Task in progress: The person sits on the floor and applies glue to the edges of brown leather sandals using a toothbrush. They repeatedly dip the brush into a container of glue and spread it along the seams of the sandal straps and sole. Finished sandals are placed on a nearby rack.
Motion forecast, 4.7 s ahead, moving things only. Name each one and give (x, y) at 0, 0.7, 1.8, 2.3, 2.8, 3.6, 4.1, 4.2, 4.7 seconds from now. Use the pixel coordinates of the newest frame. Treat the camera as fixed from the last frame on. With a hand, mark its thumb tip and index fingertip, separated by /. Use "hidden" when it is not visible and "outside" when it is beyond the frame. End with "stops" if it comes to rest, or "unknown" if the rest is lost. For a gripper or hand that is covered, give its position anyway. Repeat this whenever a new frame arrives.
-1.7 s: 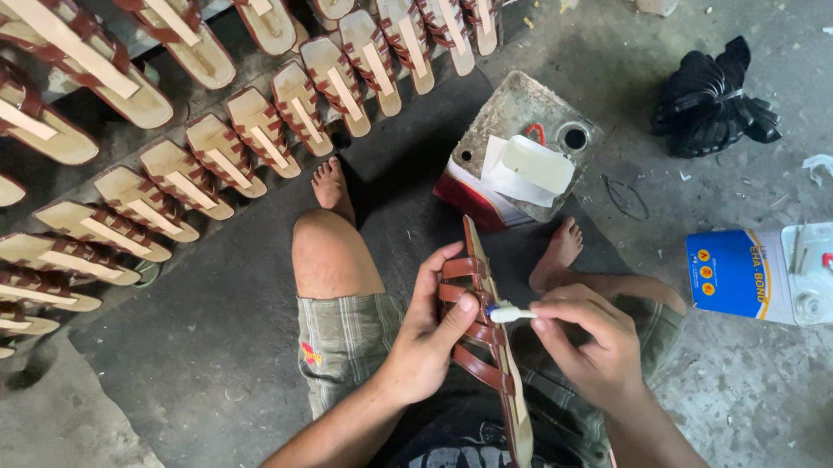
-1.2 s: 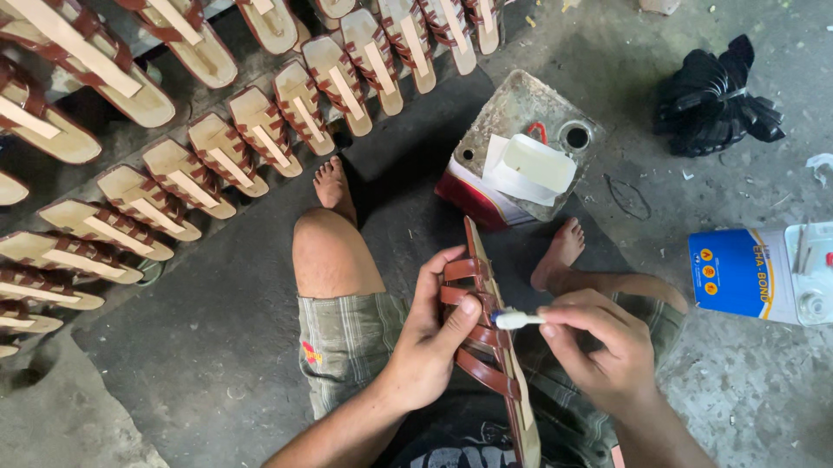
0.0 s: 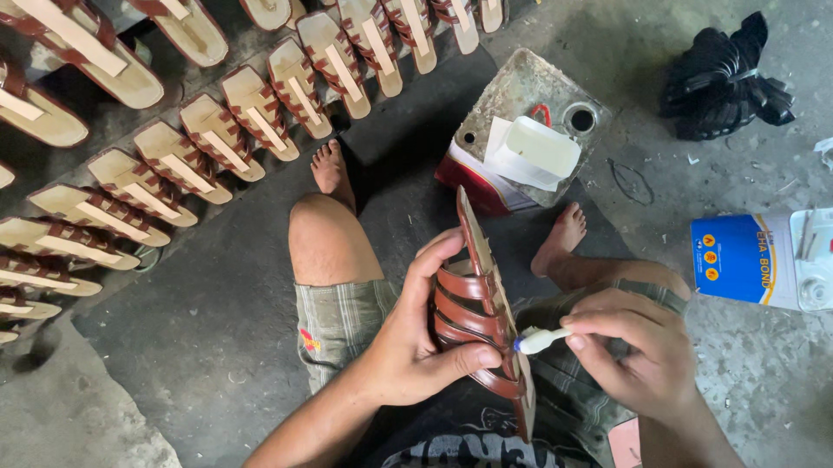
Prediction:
brown leather strappy sandal: (492, 319) (494, 326) (499, 332) (496, 331) (478, 258) (445, 260) (446, 254) (456, 257) (476, 264)
white toothbrush with blue bristles: (554, 335) (542, 328) (548, 325) (529, 289) (579, 332) (569, 173) (582, 212) (561, 237) (532, 311)
left hand: (493, 364)/(457, 241) (494, 348)/(462, 235) (496, 339)/(466, 235) (469, 329)/(459, 228) (421, 263)/(416, 209) (444, 277)/(461, 262) (436, 275)/(460, 260) (448, 284)/(470, 263) (475, 315)/(493, 302)
right hand: (569, 330)/(571, 318) (554, 328)/(557, 316) (565, 333)/(567, 318) (543, 300)/(544, 287) (530, 354)/(509, 331) (576, 183)/(573, 174) (590, 220)/(585, 210) (571, 250)/(563, 234) (542, 316)/(544, 302)

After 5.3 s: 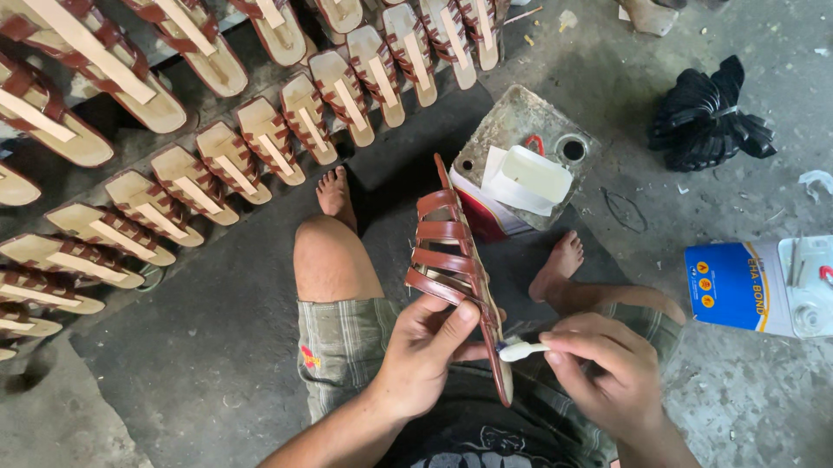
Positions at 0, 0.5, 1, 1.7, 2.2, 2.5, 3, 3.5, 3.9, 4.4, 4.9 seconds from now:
brown leather strappy sandal: (466, 276) (479, 283) (473, 280) (521, 279) (491, 280) (467, 282) (455, 271) (481, 289) (477, 282) (491, 304) (506, 345)
white toothbrush with blue bristles: (538, 347) (540, 325) (536, 344) (597, 314) (572, 226) (576, 184) (566, 249) (524, 317) (526, 350) (530, 342) (556, 265)
left hand: (468, 310)/(486, 303) (482, 325)/(497, 319) (474, 314)/(493, 303) (505, 336)/(500, 300) (493, 312)/(471, 277) (478, 308)/(457, 276) (456, 295)/(447, 277) (482, 319)/(481, 324) (475, 306)/(480, 302) (490, 329)/(486, 300) (495, 354)/(506, 286)
right hand: (547, 342)/(549, 332) (556, 332)/(553, 317) (546, 348)/(548, 335) (564, 299)/(576, 293) (568, 235)/(583, 220) (572, 202)/(560, 191) (579, 268)/(569, 249) (537, 331)/(533, 313) (533, 358)/(535, 341) (539, 347)/(540, 331) (564, 282)/(562, 259)

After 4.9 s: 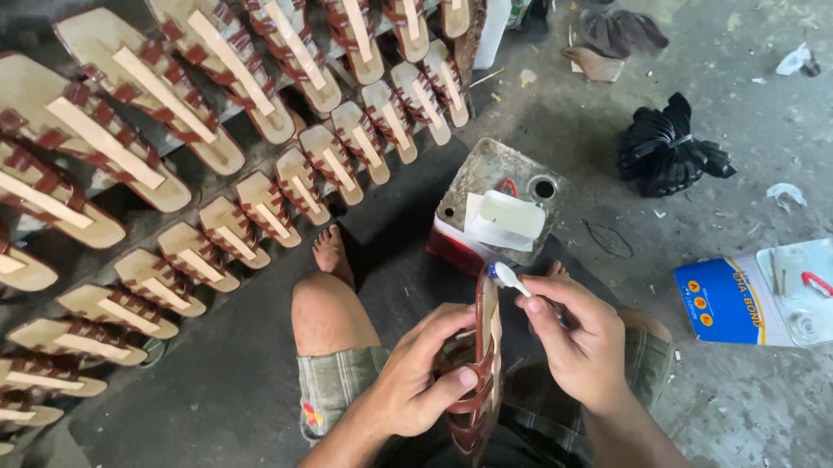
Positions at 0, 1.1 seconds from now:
brown leather strappy sandal: (482, 364) (462, 387)
white toothbrush with blue bristles: (523, 289) (522, 334)
left hand: (473, 374)/(477, 310) (457, 363)/(466, 291)
right hand: (532, 303)/(528, 282) (535, 325)/(533, 317)

